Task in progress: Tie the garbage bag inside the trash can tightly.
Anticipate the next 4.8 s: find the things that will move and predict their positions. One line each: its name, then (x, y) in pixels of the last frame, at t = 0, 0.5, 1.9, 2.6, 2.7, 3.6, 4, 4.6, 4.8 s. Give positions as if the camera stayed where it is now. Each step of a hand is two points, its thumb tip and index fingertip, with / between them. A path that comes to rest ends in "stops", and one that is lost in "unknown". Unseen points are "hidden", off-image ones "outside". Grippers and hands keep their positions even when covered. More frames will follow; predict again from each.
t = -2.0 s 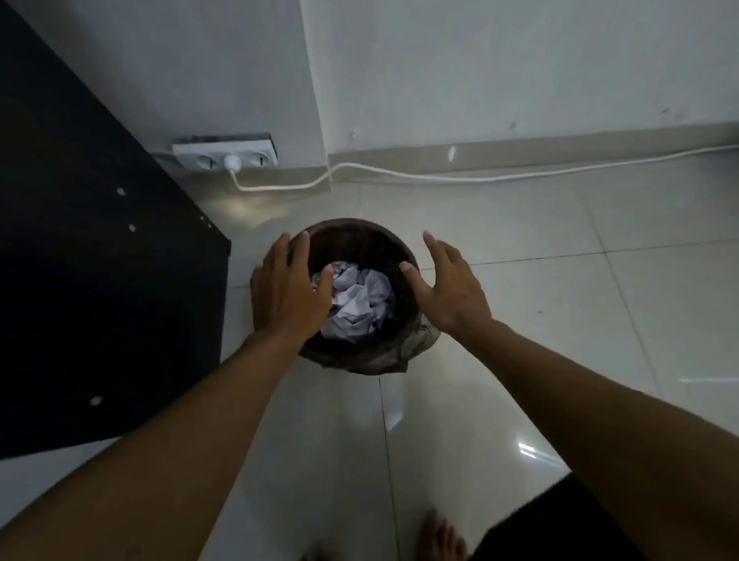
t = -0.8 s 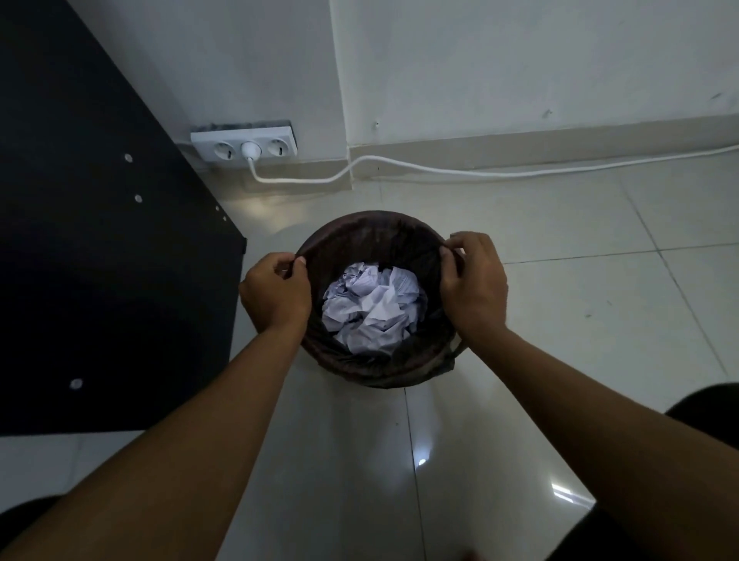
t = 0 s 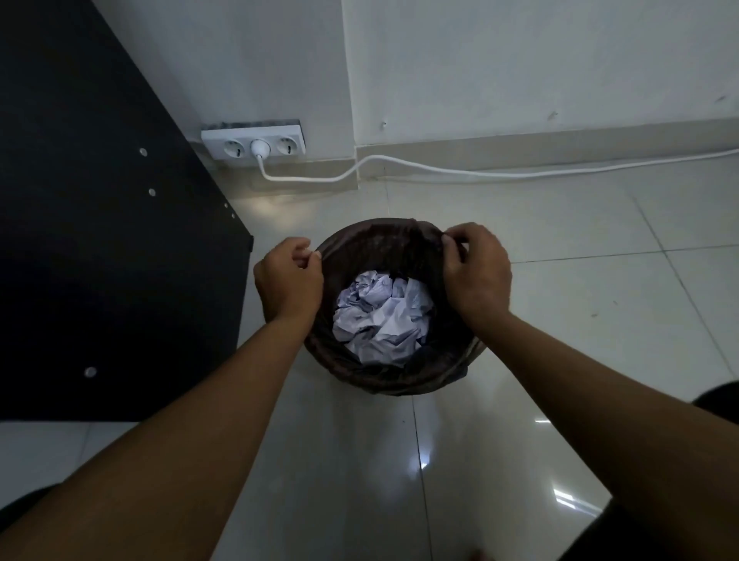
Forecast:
black garbage bag filled with crumpled paper: (390, 308) (387, 311) (390, 315) (390, 328) (390, 328) (384, 334) (381, 323) (385, 316) (386, 317)
left hand: (314, 251)/(310, 243) (387, 256)/(394, 243) (335, 282)/(337, 267) (382, 237)/(378, 243) (373, 234)/(371, 239) (382, 258)/(375, 256) (359, 254)/(364, 242) (391, 321)/(384, 287) (374, 285)/(372, 278)
right hand: (450, 235)/(447, 237) (424, 243)/(423, 237) (402, 221)/(393, 238) (370, 269)/(377, 247) (352, 288)/(386, 248) (394, 273)/(369, 254) (339, 321)/(373, 301) (399, 274)/(388, 264) (385, 283)/(380, 256)

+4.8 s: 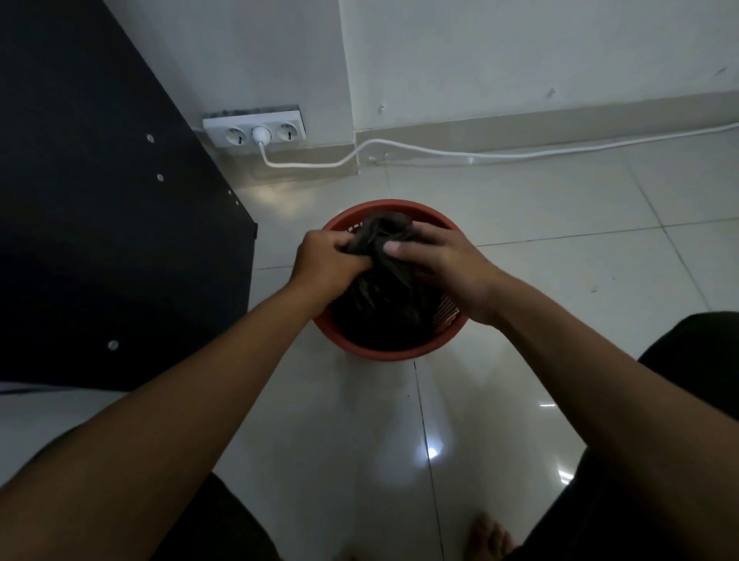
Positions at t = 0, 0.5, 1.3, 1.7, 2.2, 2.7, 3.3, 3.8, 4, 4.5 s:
black garbage bag filled with crumpled paper: (388, 287) (391, 289) (409, 272) (413, 279) (416, 298) (408, 307) (395, 324) (402, 314) (396, 312) (382, 301)
left hand: (376, 260)/(374, 253) (370, 223)/(387, 234) (431, 272)/(400, 244) (411, 267)/(409, 245) (458, 287)/(423, 233) (421, 266)/(402, 236) (400, 276)/(408, 271) (391, 250)/(406, 251) (387, 239)/(402, 234) (404, 257)/(398, 262)
right hand: (387, 255)/(381, 231) (391, 251)/(391, 250) (409, 192)/(401, 194) (379, 226)/(385, 218) (401, 216)/(397, 214) (425, 274)/(367, 238) (407, 274)/(411, 277) (416, 239)/(423, 250) (408, 256)/(397, 239) (389, 216)/(405, 247)

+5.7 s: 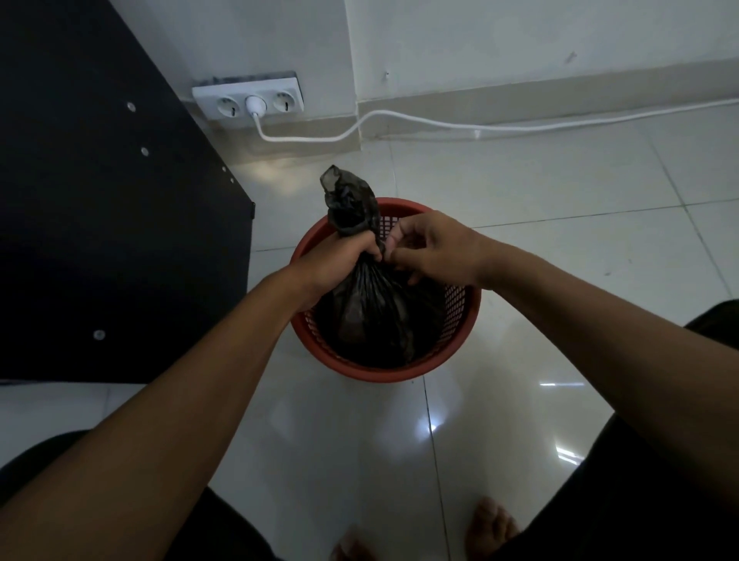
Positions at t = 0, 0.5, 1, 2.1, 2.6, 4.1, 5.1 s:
black garbage bag filled with crumpled paper: (374, 295) (375, 304) (374, 306) (377, 304) (369, 301) (366, 317) (380, 319)
left hand: (382, 249)/(385, 260) (381, 257)/(386, 253) (390, 260)/(388, 234) (385, 256)/(383, 234) (372, 251)/(381, 251) (367, 257)/(363, 270) (384, 273)/(393, 240)
right hand: (390, 254)/(386, 257) (385, 254)/(374, 251) (384, 247)/(385, 249) (385, 241)/(379, 234) (385, 244)/(377, 249) (383, 257)/(385, 257) (388, 245)/(384, 250)

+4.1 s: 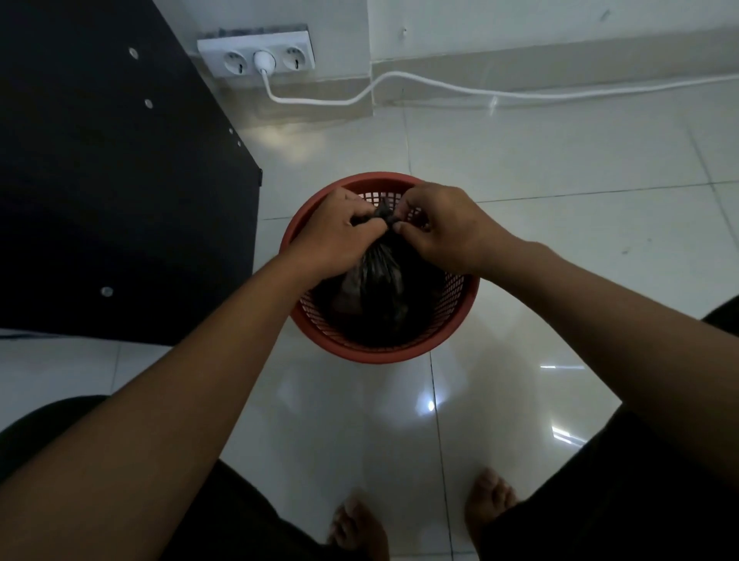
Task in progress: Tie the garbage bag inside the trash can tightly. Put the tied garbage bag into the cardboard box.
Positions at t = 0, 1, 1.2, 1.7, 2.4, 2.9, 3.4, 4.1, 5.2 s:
black garbage bag filled with crumpled paper: (376, 283) (391, 286) (394, 290) (396, 284) (397, 261) (395, 227) (476, 50) hidden hidden
left hand: (380, 222)/(375, 236) (397, 239)/(408, 204) (402, 232)/(394, 220) (402, 220)/(400, 212) (378, 180)/(380, 195) (385, 132)/(388, 152) outside/(402, 1) unknown
right hand: (396, 223)/(398, 222) (402, 210)/(398, 214) (401, 215)/(401, 228) (413, 201)/(408, 214) (393, 218)/(420, 170) (391, 254)/(420, 161) (494, 66)/outside unknown

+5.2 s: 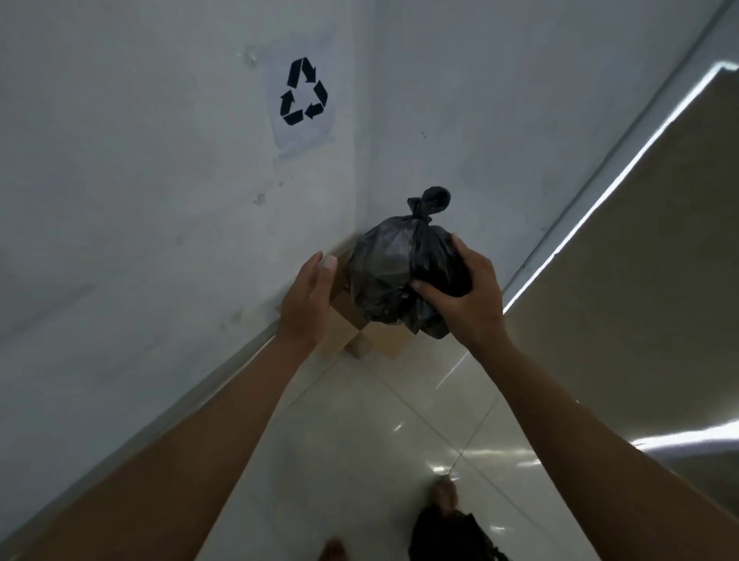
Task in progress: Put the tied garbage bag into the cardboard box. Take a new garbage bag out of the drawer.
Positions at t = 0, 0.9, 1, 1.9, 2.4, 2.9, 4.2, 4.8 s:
black garbage bag filled with crumpled paper: (406, 271) (378, 211) (371, 216) (345, 287) (342, 302) (348, 289) hidden hidden
left hand: (329, 261)/(321, 251) (350, 213)/(329, 225) (346, 221)/(327, 235) (325, 295)/(311, 293) (324, 300)/(311, 296) (337, 287)/(322, 282) (95, 473)/outside unknown
right hand: (414, 286)/(453, 235) (382, 216)/(388, 193) (375, 221)/(380, 199) (349, 292)/(348, 273) (350, 311)/(345, 290) (351, 287)/(346, 273) (136, 391)/(78, 365) outside

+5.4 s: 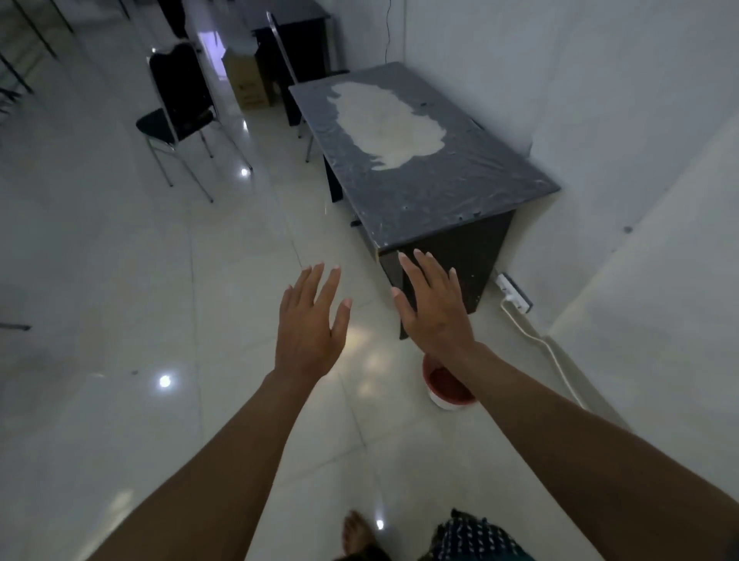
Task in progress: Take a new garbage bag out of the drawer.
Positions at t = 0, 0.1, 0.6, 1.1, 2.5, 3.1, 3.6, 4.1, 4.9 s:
dark desk drawer with chipboard edge: hidden hidden (352, 215) (352, 215) (355, 219) (354, 224) (345, 232) (346, 241) (344, 231)
left hand: (345, 301)/(334, 270) (324, 272)/(316, 243) (294, 176)/(295, 160) (299, 158)/(313, 147) (344, 187)/(362, 181) (344, 186)/(362, 181) (345, 186)/(362, 180) (344, 187)/(361, 180) (312, 224)/(321, 227)
right hand: (398, 291)/(405, 258) (372, 262)/(381, 232) (334, 188)/(345, 169) (326, 165)/(346, 158) (352, 221)/(353, 221) (342, 228)/(344, 229) (322, 239)/(329, 245) (321, 249)/(327, 252) (319, 247)/(324, 249)

